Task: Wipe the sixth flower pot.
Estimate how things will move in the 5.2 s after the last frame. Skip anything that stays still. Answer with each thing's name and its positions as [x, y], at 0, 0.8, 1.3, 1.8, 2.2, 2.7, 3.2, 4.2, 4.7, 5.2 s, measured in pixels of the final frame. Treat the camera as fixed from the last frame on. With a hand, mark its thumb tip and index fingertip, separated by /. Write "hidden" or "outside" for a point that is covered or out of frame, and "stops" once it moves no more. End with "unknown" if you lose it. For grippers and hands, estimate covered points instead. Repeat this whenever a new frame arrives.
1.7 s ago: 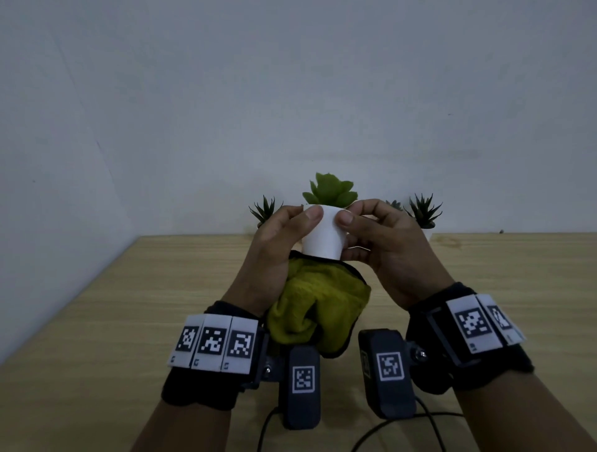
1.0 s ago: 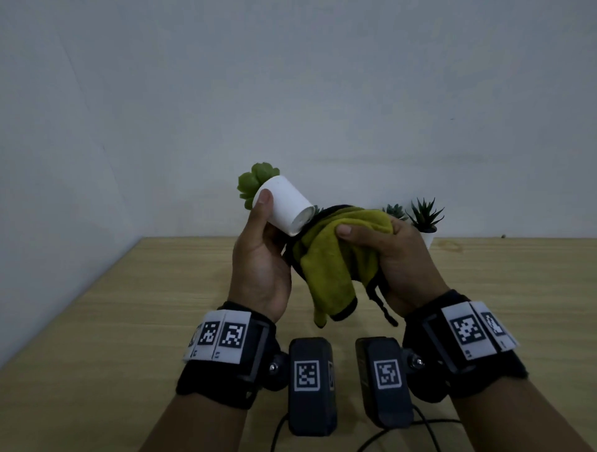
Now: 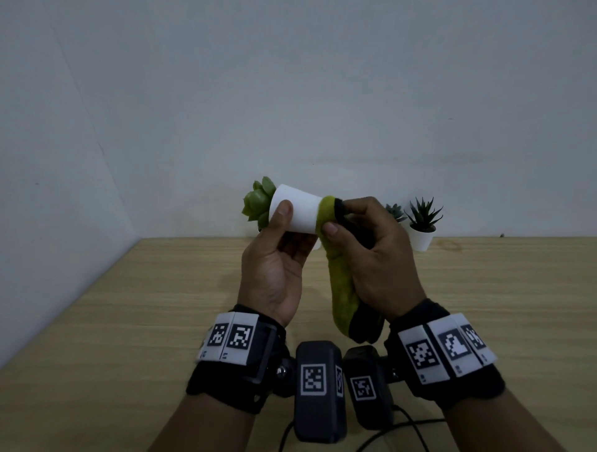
light green succulent in white pot: [286, 207] [298, 209] [311, 216] [298, 211] [312, 212] [309, 208] [310, 206] [311, 204] [316, 198] [319, 206]
yellow-green rag with black trim: [345, 268] [358, 269] [368, 260] [361, 272] [363, 263] [364, 270] [357, 267] [358, 264] [370, 269] [369, 263]
left hand: [287, 212]/[295, 202] [301, 214]/[300, 205] [314, 222]/[311, 206] [300, 205]/[304, 204] [299, 204]/[304, 207] [283, 208]/[303, 204] [309, 217]/[308, 202] [303, 208]/[308, 202] [298, 201]/[311, 196] [297, 211]/[310, 204]
right hand: [328, 224]/[333, 212] [341, 217]/[346, 223] [344, 215]/[344, 197] [330, 231]/[336, 227] [342, 216]/[346, 215] [337, 223]/[344, 207] [333, 216]/[340, 208] [336, 216]/[344, 212] [343, 218]/[349, 211] [342, 216]/[349, 199]

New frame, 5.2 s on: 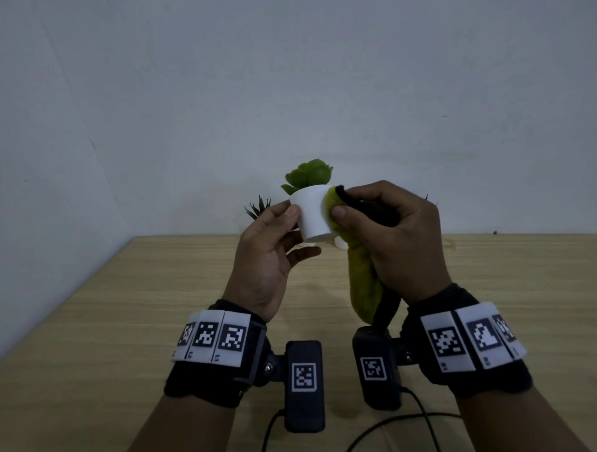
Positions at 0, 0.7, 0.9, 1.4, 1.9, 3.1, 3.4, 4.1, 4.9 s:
light green succulent in white pot: [312, 202] [305, 201] [309, 204] [302, 197] [315, 203] [300, 195] [310, 192] [311, 201] [300, 190]
left hand: [291, 207]/[304, 200] [294, 211]/[304, 197] [296, 212]/[308, 199] [284, 208]/[286, 190] [297, 211]/[300, 197] [291, 206]/[294, 193] [292, 201]/[301, 198] [315, 209]/[315, 204] [279, 199]/[289, 192]
right hand: [336, 212]/[343, 194] [337, 212]/[342, 199] [340, 207]/[346, 195] [331, 218]/[338, 210] [349, 205]/[353, 197] [334, 214]/[338, 203] [343, 207]/[347, 198] [339, 206]/[344, 196] [329, 215]/[335, 209]

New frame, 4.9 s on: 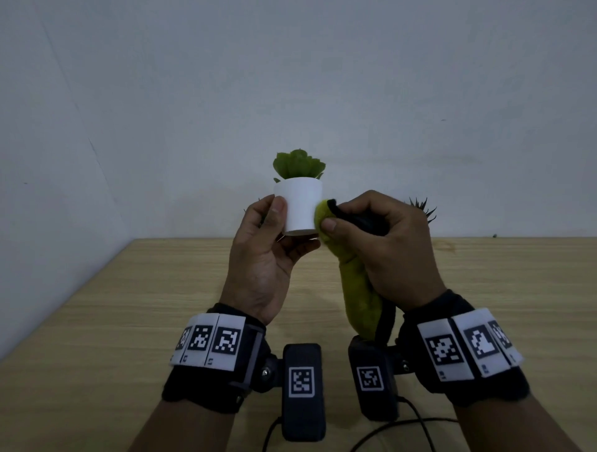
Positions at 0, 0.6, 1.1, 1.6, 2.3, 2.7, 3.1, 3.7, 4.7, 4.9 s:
light green succulent in white pot: [299, 194] [308, 200] [302, 204] [292, 198] [287, 204] [282, 199] [292, 196] [335, 201] [463, 224] [463, 228]
yellow-green rag with black trim: [357, 272] [351, 265] [350, 268] [350, 274] [345, 265] [352, 262] [360, 265] [398, 258] [570, 300] [563, 295]
left hand: [278, 203]/[288, 195] [283, 207]/[295, 201] [293, 210]/[308, 210] [273, 204]/[292, 207] [288, 210]/[302, 201] [289, 205]/[291, 197] [294, 213]/[302, 196] [340, 218]/[343, 200] [480, 239]/[462, 231] [481, 241]/[461, 236]
right hand: [328, 219]/[334, 213] [336, 208]/[341, 207] [329, 216]/[333, 211] [321, 226]/[326, 219] [327, 211]/[336, 208] [332, 208]/[337, 190] [339, 209]/[337, 188] [387, 199]/[390, 187] [563, 264]/[561, 262] [562, 261]/[555, 258]

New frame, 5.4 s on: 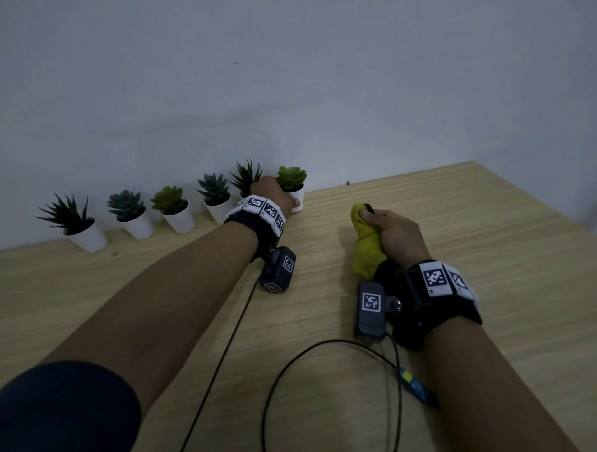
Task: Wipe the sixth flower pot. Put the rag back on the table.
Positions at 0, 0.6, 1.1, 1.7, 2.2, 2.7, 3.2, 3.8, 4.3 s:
yellow-green rag with black trim: [368, 244] [366, 245] [297, 251] outside outside outside outside outside outside
left hand: [300, 200]/[286, 202] [308, 199]/[277, 189] [259, 192]/[273, 200] outside outside outside outside outside outside
right hand: [362, 212]/[363, 211] [360, 214]/[361, 213] [282, 210]/[284, 214] outside outside outside outside outside outside

